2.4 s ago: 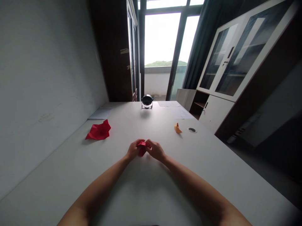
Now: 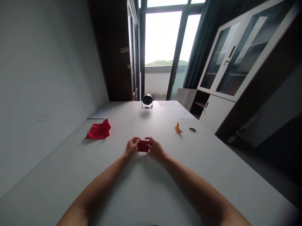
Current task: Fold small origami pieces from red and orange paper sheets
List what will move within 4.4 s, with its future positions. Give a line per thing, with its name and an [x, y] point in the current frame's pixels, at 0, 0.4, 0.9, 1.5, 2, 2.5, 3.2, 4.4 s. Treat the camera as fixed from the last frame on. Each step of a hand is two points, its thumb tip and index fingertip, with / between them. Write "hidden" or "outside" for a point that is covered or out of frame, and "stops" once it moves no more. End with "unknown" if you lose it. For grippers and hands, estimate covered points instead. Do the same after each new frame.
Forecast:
left hand: [140, 140]/[141, 140] [141, 140]/[140, 142] [139, 139]/[140, 144] [141, 140]/[140, 144] [143, 143]/[143, 139] [143, 143]/[144, 142] [144, 144]/[145, 145] [144, 143]/[145, 144]
right hand: [147, 145]/[145, 140] [150, 142]/[148, 138] [151, 140]/[148, 139] [146, 145]/[145, 146] [146, 145]/[148, 145] [149, 141]/[147, 139] [149, 141]/[148, 141] [150, 140]/[151, 138]

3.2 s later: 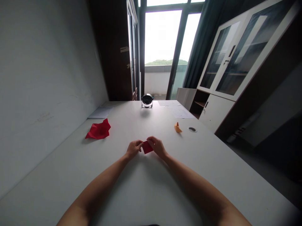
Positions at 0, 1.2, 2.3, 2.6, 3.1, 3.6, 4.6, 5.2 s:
small red folded origami paper: [147, 147] [147, 142] [144, 141] [147, 143] [147, 144] [148, 146] [147, 143] [146, 143]

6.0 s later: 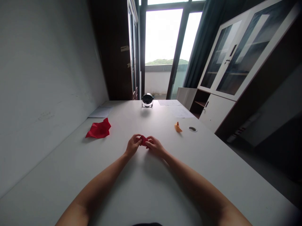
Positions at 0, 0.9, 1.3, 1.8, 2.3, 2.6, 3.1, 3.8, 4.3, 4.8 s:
left hand: [143, 140]/[142, 136] [143, 141]/[143, 142] [142, 140]/[143, 141] [144, 142]/[145, 144] [144, 142]/[144, 143] [143, 142]/[143, 143] [142, 141]/[142, 142] [140, 139]/[140, 141] [140, 140]/[140, 142] [136, 141]/[137, 141]
right hand: [146, 142]/[146, 141] [145, 146]/[143, 146] [145, 147]/[143, 147] [147, 143]/[147, 144] [146, 143]/[147, 145] [147, 143]/[147, 145] [148, 143]/[148, 144] [149, 144]/[146, 144] [147, 145]/[147, 146] [146, 148]/[146, 149]

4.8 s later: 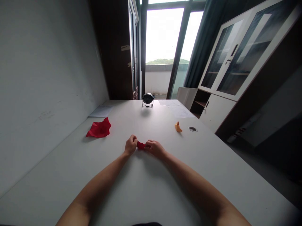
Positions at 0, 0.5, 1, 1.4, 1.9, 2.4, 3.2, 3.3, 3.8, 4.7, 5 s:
small red folded origami paper: [141, 146] [143, 143] [143, 144] [144, 143] [145, 142] [146, 143] [145, 143] [145, 144] [146, 143] [145, 140] [145, 139]
left hand: [136, 140]/[137, 141] [139, 142]/[143, 143] [139, 141]/[141, 141] [138, 142]/[141, 143] [143, 144]/[142, 143] [145, 145]/[146, 144] [145, 144]/[144, 145] [145, 144]/[144, 145] [143, 143]/[143, 144] [139, 141]/[142, 139] [138, 139]/[142, 138]
right hand: [146, 148]/[146, 149] [148, 143]/[147, 144] [148, 143]/[147, 144] [149, 141]/[149, 142] [149, 140]/[149, 142] [149, 141]/[148, 140] [147, 143]/[147, 144] [147, 144]/[147, 145] [147, 143]/[148, 144] [149, 143]/[151, 144] [149, 142]/[151, 144]

